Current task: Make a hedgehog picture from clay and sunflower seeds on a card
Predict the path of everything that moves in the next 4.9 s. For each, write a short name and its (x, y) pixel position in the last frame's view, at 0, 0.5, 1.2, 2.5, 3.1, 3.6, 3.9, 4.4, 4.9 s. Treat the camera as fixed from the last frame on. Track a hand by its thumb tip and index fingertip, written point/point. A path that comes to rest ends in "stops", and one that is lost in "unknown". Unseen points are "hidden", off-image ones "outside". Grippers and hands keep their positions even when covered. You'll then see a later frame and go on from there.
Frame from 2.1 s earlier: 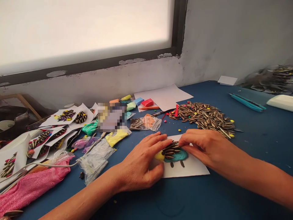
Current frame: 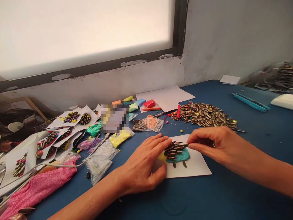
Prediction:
white card with clay hedgehog: (178, 156) (178, 156) (177, 156) (178, 156) (173, 152) stops
striped sunflower seed: hidden hidden hidden (193, 136) (186, 131) (177, 153) (175, 150) stops
left hand: (162, 168)/(172, 142) (161, 168)/(173, 142) (160, 167)/(177, 147) (170, 169)/(170, 137) (168, 165)/(168, 137) (168, 166)/(169, 138) (167, 166)/(169, 138) stops
right hand: (188, 144)/(189, 152) (189, 146)/(186, 154) (186, 146)/(188, 157) (198, 138)/(193, 140) (191, 133)/(184, 135) (182, 152)/(178, 157) (181, 149)/(179, 157) (181, 148)/(178, 154) (180, 149)/(178, 156)

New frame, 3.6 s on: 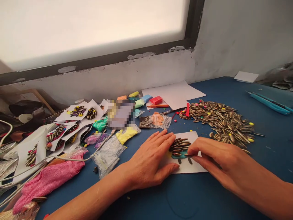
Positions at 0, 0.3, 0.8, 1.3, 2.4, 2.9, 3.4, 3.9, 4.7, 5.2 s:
white card with clay hedgehog: (182, 153) (181, 153) (182, 153) (182, 153) (183, 154) (183, 155) (186, 160) (186, 161) (188, 166) (187, 165)
striped sunflower seed: (187, 155) (186, 152) (185, 151) (183, 150) hidden hidden hidden hidden hidden hidden
left hand: (177, 168)/(178, 138) (176, 167)/(178, 138) (177, 168)/(178, 138) (176, 167)/(180, 140) (176, 167)/(178, 139) (173, 168)/(179, 140) (173, 174)/(182, 143) (174, 174)/(183, 145) (174, 179)/(185, 150) (176, 179)/(185, 148)
right hand: (194, 154)/(189, 160) (192, 152)/(190, 159) (192, 150)/(188, 155) (191, 151)/(188, 158) (217, 135)/(213, 136) (219, 127)/(212, 129) (219, 133)/(215, 134) (214, 125)/(209, 131) (213, 137)/(211, 144) (211, 136)/(213, 144)

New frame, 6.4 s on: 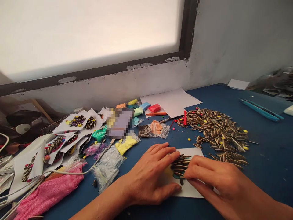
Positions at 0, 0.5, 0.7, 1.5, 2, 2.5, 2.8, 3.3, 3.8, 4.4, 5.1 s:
white card with clay hedgehog: (183, 172) (183, 173) (182, 172) (182, 172) (183, 172) (182, 172) (183, 172) (185, 173) (178, 163) stops
left hand: (179, 191)/(180, 154) (179, 192)/(181, 156) (179, 191)/(181, 155) (179, 189)/(181, 155) (179, 191)/(183, 155) (178, 191)/(182, 156) (178, 191)/(181, 156) (178, 191)/(180, 154) (172, 176)/(174, 149) (168, 176)/(175, 147) (168, 177)/(175, 147)
right hand: (190, 174)/(191, 187) (187, 176)/(185, 188) (187, 175)/(185, 187) (185, 176)/(185, 190) (185, 172)/(182, 184) (184, 171)/(182, 183) (185, 171)/(182, 183) (199, 151)/(193, 155) (207, 140)/(208, 148) (206, 134)/(204, 138) (198, 132)/(196, 139)

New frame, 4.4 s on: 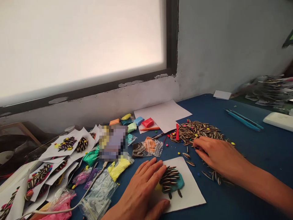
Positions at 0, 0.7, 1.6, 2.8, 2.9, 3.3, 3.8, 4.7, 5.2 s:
striped sunflower seed: hidden hidden hidden hidden hidden (190, 145) (184, 167) (181, 170) (182, 173)
left hand: (163, 201)/(168, 167) (163, 202)/(168, 167) (164, 203)/(168, 168) (162, 202)/(168, 168) (163, 203)/(168, 168) (164, 203)/(168, 168) (163, 202)/(166, 166) (162, 206)/(170, 163) (163, 205)/(175, 165)
right hand: (197, 148)/(196, 152) (189, 147)/(189, 154) (199, 140)/(193, 143) (195, 148)/(190, 151) (193, 147)/(190, 152) (192, 145)/(188, 147) (185, 165)/(186, 173) (185, 167)/(184, 177) (188, 171)/(188, 181)

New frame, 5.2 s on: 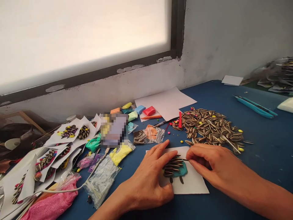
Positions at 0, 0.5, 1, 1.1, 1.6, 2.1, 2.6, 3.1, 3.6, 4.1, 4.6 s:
striped sunflower seed: hidden hidden hidden hidden hidden hidden hidden (190, 139) (192, 149) (193, 146) (195, 146)
left hand: (164, 188)/(177, 152) (164, 190)/(179, 154) (164, 190)/(179, 154) (164, 190)/(179, 154) (164, 190)/(179, 154) (164, 190)/(178, 151) (162, 187)/(172, 146) (162, 186)/(169, 146) (162, 186)/(170, 148) (170, 188)/(171, 149) (171, 189)/(172, 150)
right hand: (190, 158)/(191, 167) (188, 158)/(186, 167) (186, 156)/(186, 166) (186, 156)/(186, 166) (186, 156)/(190, 168) (190, 153)/(187, 158) (197, 141)/(191, 145) (193, 138)/(192, 143) (193, 148)/(194, 154) (198, 146)/(194, 151) (195, 146)/(194, 153)

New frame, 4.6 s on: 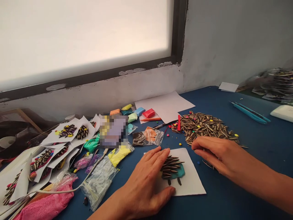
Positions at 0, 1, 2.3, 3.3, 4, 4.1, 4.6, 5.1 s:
striped sunflower seed: (193, 149) (184, 166) (180, 165) hidden hidden hidden hidden hidden
striped sunflower seed: hidden hidden hidden hidden (189, 146) (189, 146) (191, 143) (179, 159)
left hand: (169, 192)/(170, 152) (167, 189)/(177, 159) (168, 191)/(178, 162) (169, 187)/(172, 153) (168, 186)/(170, 153) unknown
right hand: (193, 149)/(192, 156) (188, 164)/(187, 172) (185, 163)/(184, 172) (200, 144)/(196, 149) (192, 146)/(187, 145) (193, 146)/(188, 148) (197, 143)/(190, 141) (188, 159)/(178, 162)

